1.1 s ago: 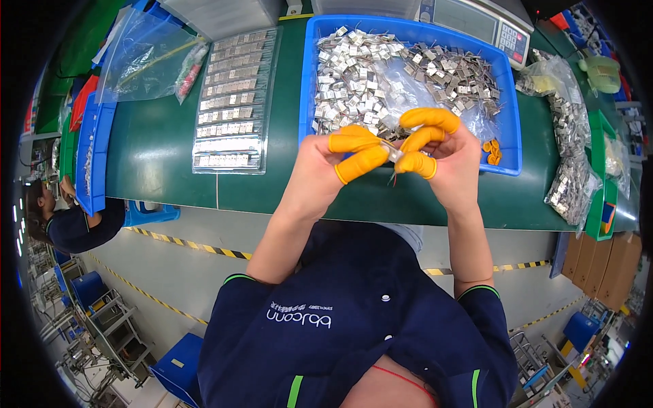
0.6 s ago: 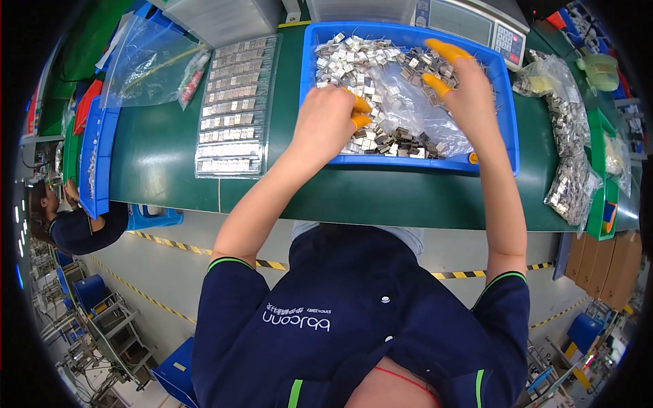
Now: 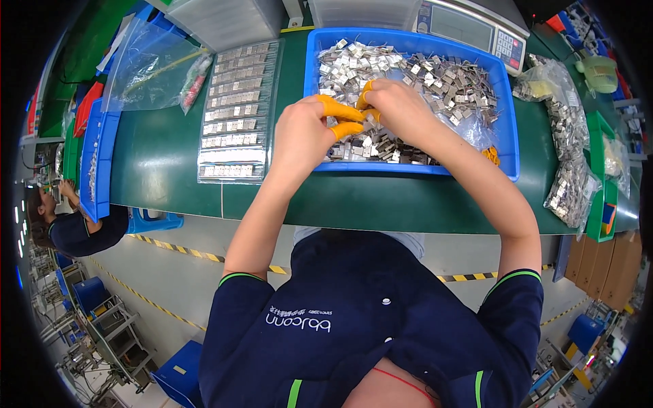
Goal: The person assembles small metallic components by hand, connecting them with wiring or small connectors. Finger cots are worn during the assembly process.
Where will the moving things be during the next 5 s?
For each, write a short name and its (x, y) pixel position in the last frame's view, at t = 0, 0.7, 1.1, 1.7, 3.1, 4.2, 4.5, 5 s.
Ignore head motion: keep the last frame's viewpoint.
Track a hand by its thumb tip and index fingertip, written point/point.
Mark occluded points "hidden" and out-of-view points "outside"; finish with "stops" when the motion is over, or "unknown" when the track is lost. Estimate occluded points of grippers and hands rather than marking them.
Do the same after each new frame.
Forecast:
dark metal shell with prongs: hidden (350, 121) (356, 118) (380, 140) hidden hidden hidden hidden
shiny silver connector piece: hidden (389, 88) (380, 114) (386, 146) hidden hidden hidden hidden
dark metal shell with prongs: hidden hidden hidden hidden hidden (365, 121) (375, 129) (384, 139)
shiny silver connector piece: hidden hidden hidden hidden hidden (378, 106) (387, 127) (393, 136)
left hand: (353, 133)/(353, 117) (346, 130)/(345, 114) (352, 132)/(346, 111) (370, 143)/(366, 115) (350, 137)/(345, 125) (363, 133)/(365, 114) (368, 140)/(370, 126) (373, 153)/(375, 139)
right hand: (373, 112)/(365, 102) (391, 95)/(390, 81) (388, 118)/(380, 103) (390, 142)/(383, 129) (379, 127)/(377, 115) (396, 126)/(390, 110) (401, 130)/(396, 119) (414, 151)/(410, 139)

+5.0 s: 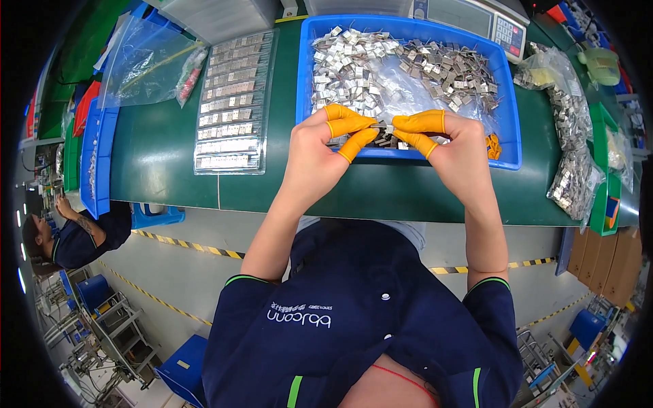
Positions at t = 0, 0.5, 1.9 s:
left hand: (368, 138)/(370, 124) (379, 136)/(383, 129) (354, 126)/(354, 116)
right hand: (411, 136)/(407, 124) (392, 134)/(389, 116) (413, 109)/(405, 104)

